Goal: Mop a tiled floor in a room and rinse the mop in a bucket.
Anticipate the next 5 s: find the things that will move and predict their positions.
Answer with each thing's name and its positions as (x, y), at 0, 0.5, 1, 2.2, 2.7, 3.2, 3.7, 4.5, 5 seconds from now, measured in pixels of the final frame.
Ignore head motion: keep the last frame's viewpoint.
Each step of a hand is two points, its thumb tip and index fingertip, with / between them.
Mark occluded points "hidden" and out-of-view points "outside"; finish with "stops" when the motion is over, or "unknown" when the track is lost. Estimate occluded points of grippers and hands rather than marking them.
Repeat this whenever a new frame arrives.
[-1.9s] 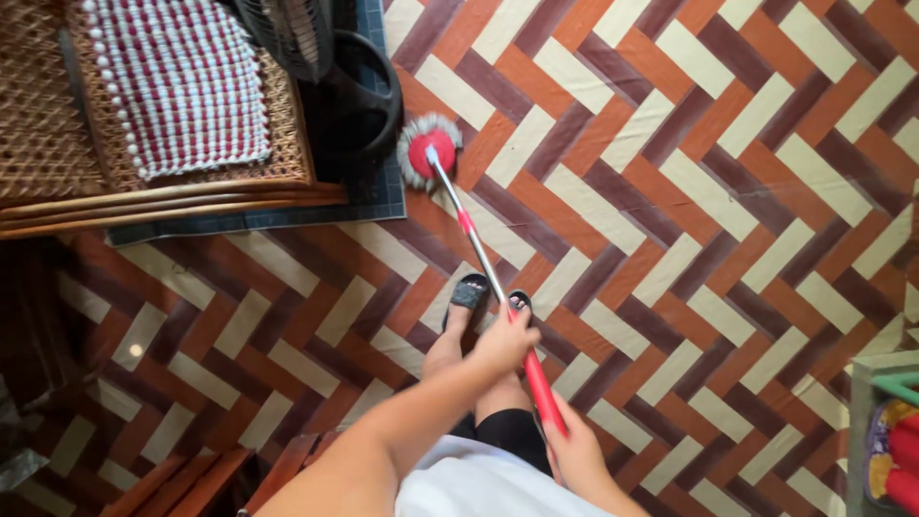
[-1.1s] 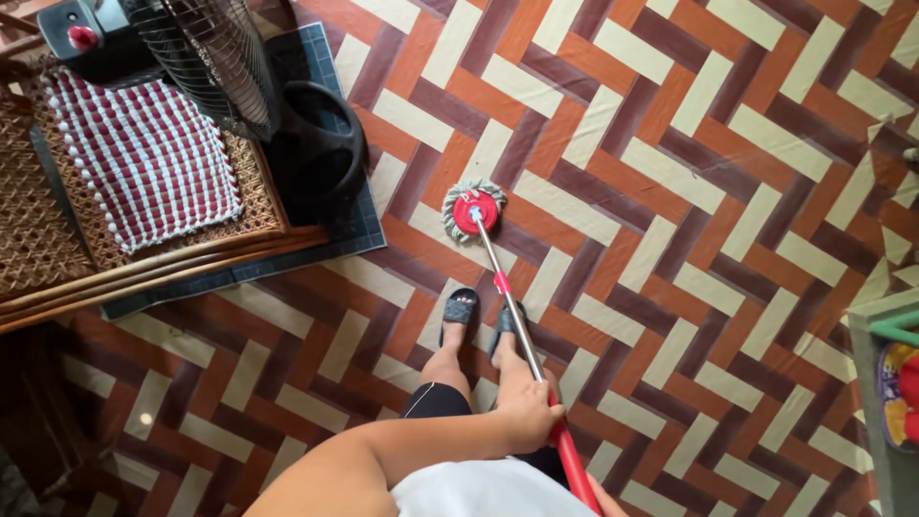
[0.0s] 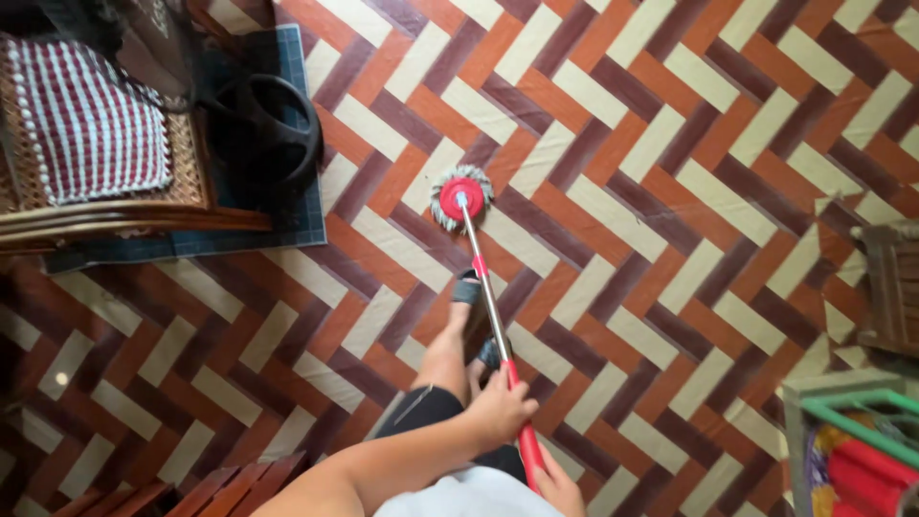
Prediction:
red-handled spin mop: (488, 294) (485, 154) (531, 237) (620, 268) (621, 76) (690, 282) (680, 144) (716, 303) (467, 279)
left hand: (520, 418)/(523, 405) (513, 259)/(516, 249) (552, 355)/(553, 348) (675, 398)/(684, 382) (637, 176)/(642, 167) (746, 417)/(748, 409) (683, 226)/(685, 218) (749, 402)/(758, 395) (518, 306)/(516, 304)
right hand: (538, 460)/(539, 435) (532, 280)/(522, 288) unknown

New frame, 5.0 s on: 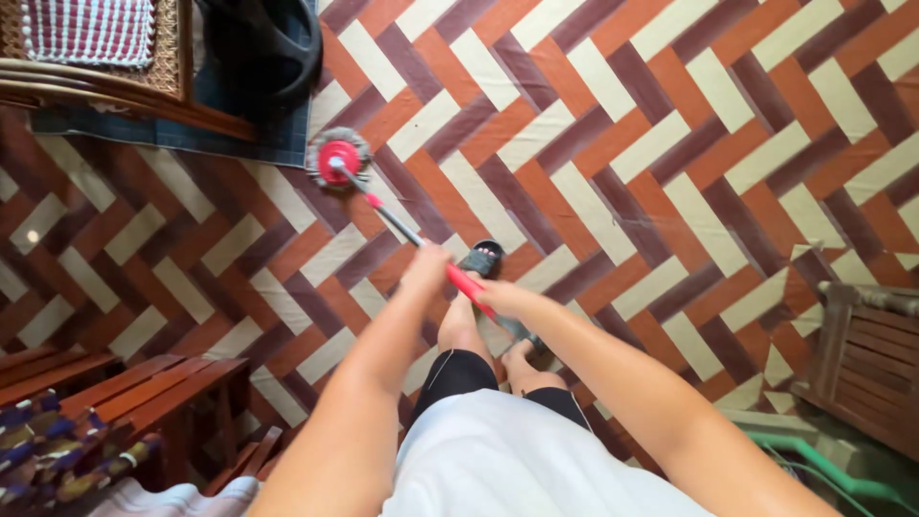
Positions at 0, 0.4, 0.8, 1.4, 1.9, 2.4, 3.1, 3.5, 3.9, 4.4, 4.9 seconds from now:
red-handled spin mop: (402, 228) (394, 198) (594, 239) (748, 277) (775, 101) (727, 174) outside (740, 196) (793, 90) (783, 193) outside
left hand: (449, 268)/(449, 266) (444, 244)/(435, 230) (612, 306)/(612, 286) (737, 362)/(738, 349) (746, 214)/(759, 198) (760, 295)/(758, 283) (704, 109)/(736, 83) (764, 351)/(804, 327) (757, 214)/(769, 211) (719, 289)/(732, 282) (837, 335)/(863, 332)
right hand: (478, 300)/(467, 287) (478, 282)/(463, 259) (704, 380)/(680, 343) (781, 489)/(776, 442) (803, 240)/(783, 215) (768, 374)/(750, 346) (748, 88)/(737, 90) (759, 386)/(740, 370) (767, 236)/(762, 231) (752, 342)/(743, 331) outside

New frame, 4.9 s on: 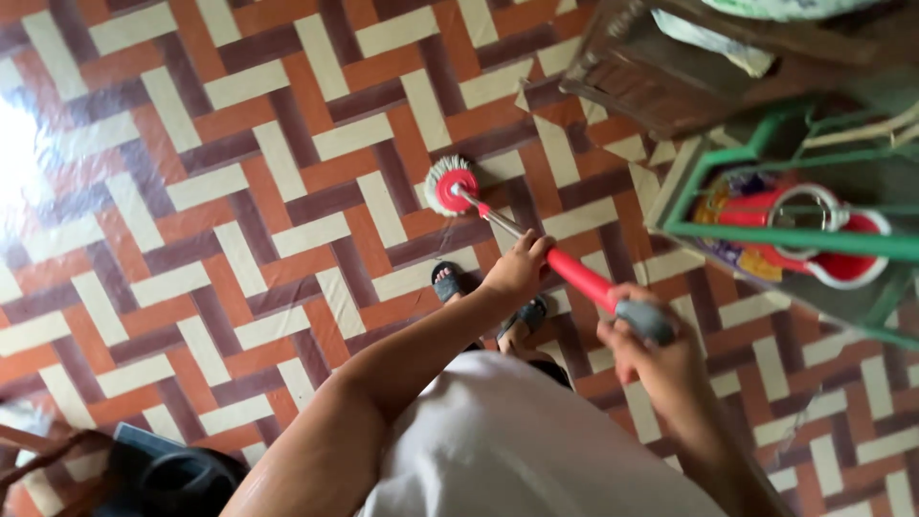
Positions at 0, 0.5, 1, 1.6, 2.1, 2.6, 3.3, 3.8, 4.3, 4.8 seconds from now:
red-handled spin mop: (505, 224) (608, 296) (656, 320) (636, 226) (598, 178) (751, 189) (622, 70) (733, 140) (710, 145) (644, 151)
left hand: (543, 270)/(549, 247) (596, 319)/(605, 297) (631, 343)/(636, 320) (615, 257)/(624, 240) (567, 199)/(564, 186) (703, 219)/(705, 222) (591, 127)/(591, 123) (705, 199)/(696, 195) (681, 195)/(684, 193) (610, 193)/(605, 191)
right hand: (608, 334)/(611, 295) (659, 387)/(654, 357) (739, 409)/(755, 395) (700, 315)/(730, 308) (649, 212)/(665, 207) (841, 226)/(861, 223) (723, 116)/(745, 110) (849, 163)/(865, 164) (760, 208)/(781, 211) (726, 222)/(750, 217)

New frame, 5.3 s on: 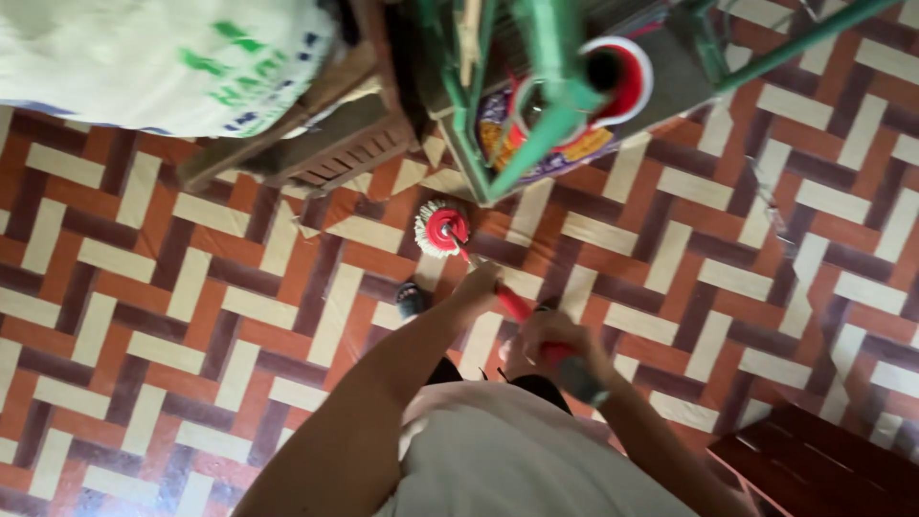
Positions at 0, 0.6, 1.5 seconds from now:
red-handled spin mop: (477, 267) (743, 267) outside
left hand: (504, 286)/(501, 281) (703, 282)/(709, 279) (860, 107)/(879, 90)
right hand: (527, 359)/(533, 354) (813, 391)/(855, 402) outside

